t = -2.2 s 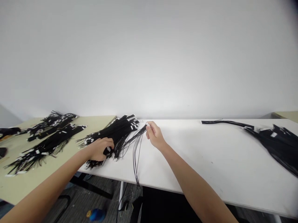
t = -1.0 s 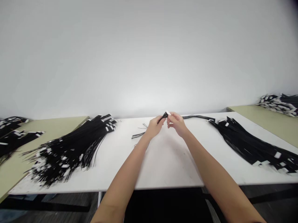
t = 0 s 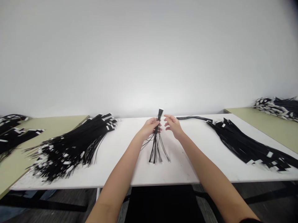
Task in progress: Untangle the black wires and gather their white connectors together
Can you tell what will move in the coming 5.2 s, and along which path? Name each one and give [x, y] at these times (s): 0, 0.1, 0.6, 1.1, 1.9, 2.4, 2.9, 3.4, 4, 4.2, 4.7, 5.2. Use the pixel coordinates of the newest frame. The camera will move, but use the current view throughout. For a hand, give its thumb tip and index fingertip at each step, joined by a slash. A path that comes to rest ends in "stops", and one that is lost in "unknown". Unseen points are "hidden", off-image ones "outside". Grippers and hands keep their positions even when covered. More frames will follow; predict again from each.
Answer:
black wire bundle with white connectors: [156, 133] [155, 130] [154, 128] [154, 130] [156, 134] [158, 135] [158, 136] [160, 137] [162, 139] [161, 137] [162, 135] [161, 121]
left hand: [161, 121]/[160, 122] [156, 117]/[155, 117] [154, 116]/[151, 115] [155, 120]/[153, 117] [158, 123]/[155, 122] [157, 120]/[155, 124] [156, 123]/[155, 126] [156, 123]/[155, 126] [162, 131]/[156, 130] [161, 126]/[156, 127] [160, 124]/[157, 126] [156, 120]/[154, 125]
right hand: [165, 117]/[164, 117] [164, 119]/[163, 119] [155, 128]/[155, 130] [160, 121]/[160, 125] [160, 122]/[161, 125] [160, 123]/[161, 126] [162, 121]/[162, 125] [166, 121]/[168, 124] [167, 120]/[168, 124] [163, 126]/[165, 128] [161, 137]/[166, 137] [165, 128]/[168, 130]

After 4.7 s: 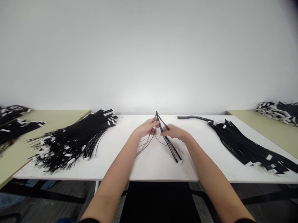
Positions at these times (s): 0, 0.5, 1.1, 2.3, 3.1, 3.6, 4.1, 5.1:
black wire bundle with white connectors: [162, 133] [162, 119] [162, 122] [160, 121] [159, 119] [155, 129] [153, 123] [158, 132]
left hand: [161, 122]/[158, 123] [157, 117]/[155, 122] [157, 116]/[155, 120] [157, 117]/[157, 119] [157, 113]/[156, 118] [154, 112]/[147, 118] [146, 108]/[148, 113] [153, 115]/[152, 120]
right hand: [161, 134]/[166, 135] [165, 126]/[169, 128] [163, 129]/[170, 131] [164, 126]/[168, 128] [163, 123]/[167, 126] [156, 129]/[155, 135] [171, 112]/[167, 114] [178, 113]/[173, 123]

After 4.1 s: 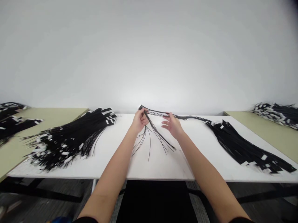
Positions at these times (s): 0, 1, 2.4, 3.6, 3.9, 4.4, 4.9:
black wire bundle with white connectors: [152, 123] [156, 131] [160, 136] [158, 133] [157, 130] [158, 129] [154, 129]
left hand: [145, 108]/[147, 112] [152, 114]/[150, 120] [157, 120]/[157, 121] [155, 111]/[154, 117] [150, 108]/[151, 114] [151, 109]/[152, 114] [150, 110]/[151, 116]
right hand: [170, 111]/[166, 113] [177, 113]/[171, 123] [160, 120]/[161, 126] [160, 119]/[161, 123] [156, 124]/[154, 123] [159, 122]/[162, 127] [161, 130]/[161, 130]

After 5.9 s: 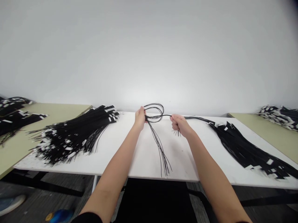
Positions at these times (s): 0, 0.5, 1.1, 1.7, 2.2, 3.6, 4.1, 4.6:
black wire bundle with white connectors: [152, 121] [146, 122] [155, 127] [155, 132] [155, 131] [158, 128] [158, 127] [153, 127]
left hand: [143, 106]/[145, 112] [138, 107]/[143, 112] [149, 109]/[151, 114] [155, 111]/[155, 118] [154, 110]/[155, 116] [156, 111]/[154, 117] [154, 110]/[152, 117] [148, 107]/[148, 113]
right hand: [172, 114]/[172, 121] [165, 126]/[167, 130] [166, 118]/[164, 118] [156, 140]/[156, 138] [154, 136]/[159, 140] [158, 127]/[159, 128] [167, 120]/[166, 120] [162, 132]/[166, 133]

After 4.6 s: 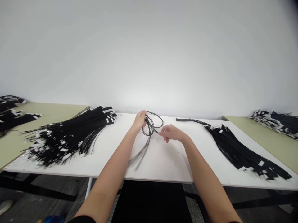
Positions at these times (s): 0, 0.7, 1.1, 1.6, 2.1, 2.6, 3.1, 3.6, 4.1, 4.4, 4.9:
black wire bundle with white connectors: [151, 129] [159, 131] [160, 126] [159, 127] [160, 128] [160, 128] [161, 130] stops
left hand: [146, 109]/[146, 115] [156, 115]/[157, 120] [152, 113]/[154, 118] [155, 113]/[156, 119] [156, 114]/[157, 120] [154, 112]/[155, 119] [156, 114]/[156, 119] stops
right hand: [159, 134]/[163, 135] [171, 115]/[169, 117] [165, 120]/[171, 116] [158, 123]/[158, 123] [159, 120]/[157, 124] [168, 119]/[167, 121] [181, 111]/[176, 112] [170, 118]/[170, 120] [169, 118]/[171, 122] stops

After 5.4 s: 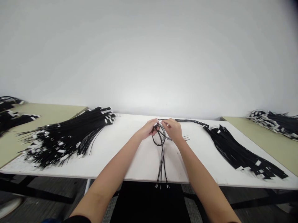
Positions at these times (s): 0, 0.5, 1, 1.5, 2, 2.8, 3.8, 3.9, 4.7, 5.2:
black wire bundle with white connectors: [162, 136] [161, 136] [161, 130] [160, 129] [161, 129] [162, 131] [161, 133] stops
left hand: [159, 118]/[159, 123] [159, 119]/[159, 124] [154, 114]/[155, 119] [153, 114]/[155, 118] [154, 114]/[156, 119] stops
right hand: [162, 122]/[163, 123] [162, 122]/[162, 123] [166, 120]/[166, 120] [157, 124]/[157, 126] [158, 123]/[158, 126] [158, 123]/[158, 125] [169, 118]/[166, 120] [173, 116]/[170, 117] [168, 118]/[169, 121] [165, 121]/[167, 126]

